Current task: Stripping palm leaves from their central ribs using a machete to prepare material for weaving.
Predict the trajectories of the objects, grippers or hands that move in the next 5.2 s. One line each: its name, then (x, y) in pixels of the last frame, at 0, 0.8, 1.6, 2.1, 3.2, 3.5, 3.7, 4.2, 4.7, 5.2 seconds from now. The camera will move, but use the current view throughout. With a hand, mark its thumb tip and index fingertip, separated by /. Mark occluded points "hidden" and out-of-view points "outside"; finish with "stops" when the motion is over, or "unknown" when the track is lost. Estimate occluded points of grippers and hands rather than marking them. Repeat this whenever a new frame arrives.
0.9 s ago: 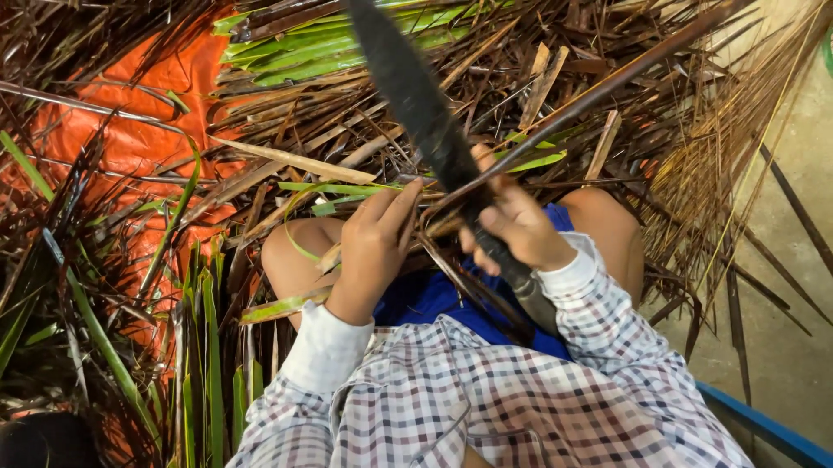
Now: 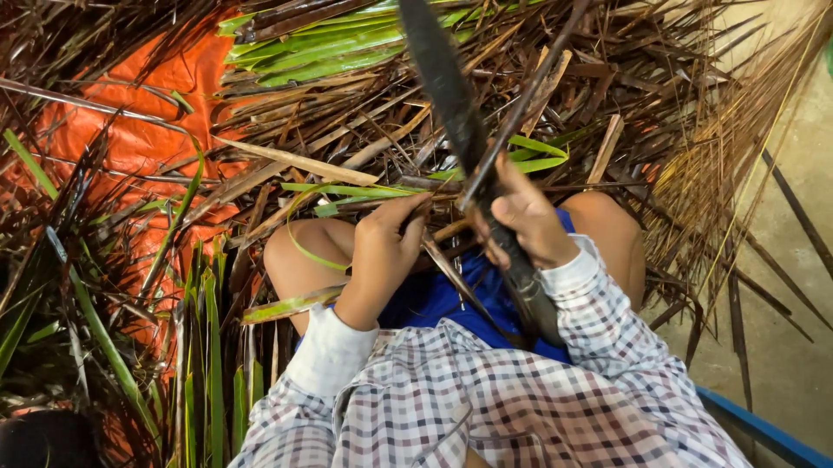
dark-bladed machete: (466, 137) (511, 115) (513, 122) (495, 124) (484, 135) (533, 122) (526, 125) (516, 125) stops
long brown palm leaf: (501, 143) (511, 142) (508, 151) (504, 154) (505, 192) (525, 171) (523, 169) (520, 170) (514, 175) (514, 175)
left hand: (421, 212)/(428, 192) (384, 221)/(393, 199) (371, 219)/(383, 201) (343, 226)/(360, 202) (293, 232)/(317, 217) (234, 241)/(254, 224) (277, 224)/(277, 200) (381, 190)/(389, 185) (386, 196)/(391, 191) (386, 204)/(394, 200)
right hand: (494, 197)/(492, 139) (524, 176)/(526, 120) (520, 181)/(520, 146) (512, 185)/(515, 127) (502, 207)/(506, 141) (539, 189)/(553, 122) (535, 193)/(542, 133) (529, 197)/(544, 136) (523, 194)/(530, 132) (527, 189)/(530, 127)

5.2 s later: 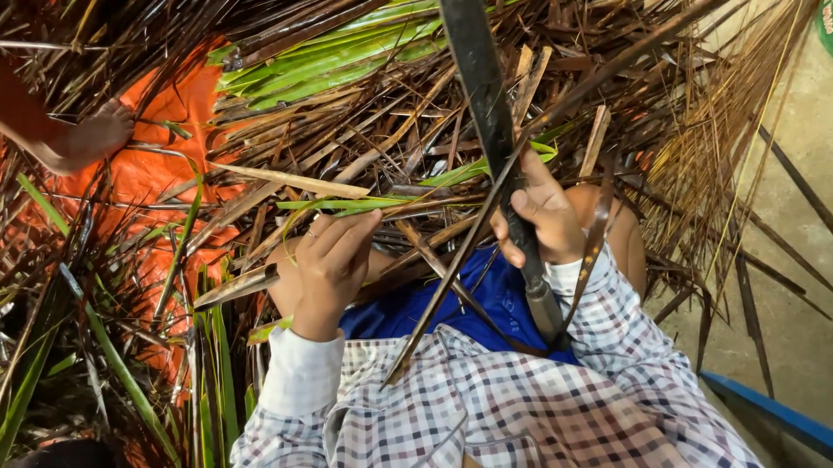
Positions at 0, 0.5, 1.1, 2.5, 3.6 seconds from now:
dark-bladed machete: (496, 133) (562, 112) (579, 106) (543, 125) (589, 106)
long brown palm leaf: (498, 182) (512, 191) (503, 194) (469, 197) (470, 196)
left hand: (374, 220)/(382, 216) (338, 227)/(349, 218) (269, 244)/(282, 241) (250, 256)/(261, 254) (235, 267)/(242, 265)
right hand: (514, 194)/(511, 132) (568, 163)/(576, 108) (576, 155)/(591, 103) (556, 182)/(555, 132) (585, 161)/(606, 97)

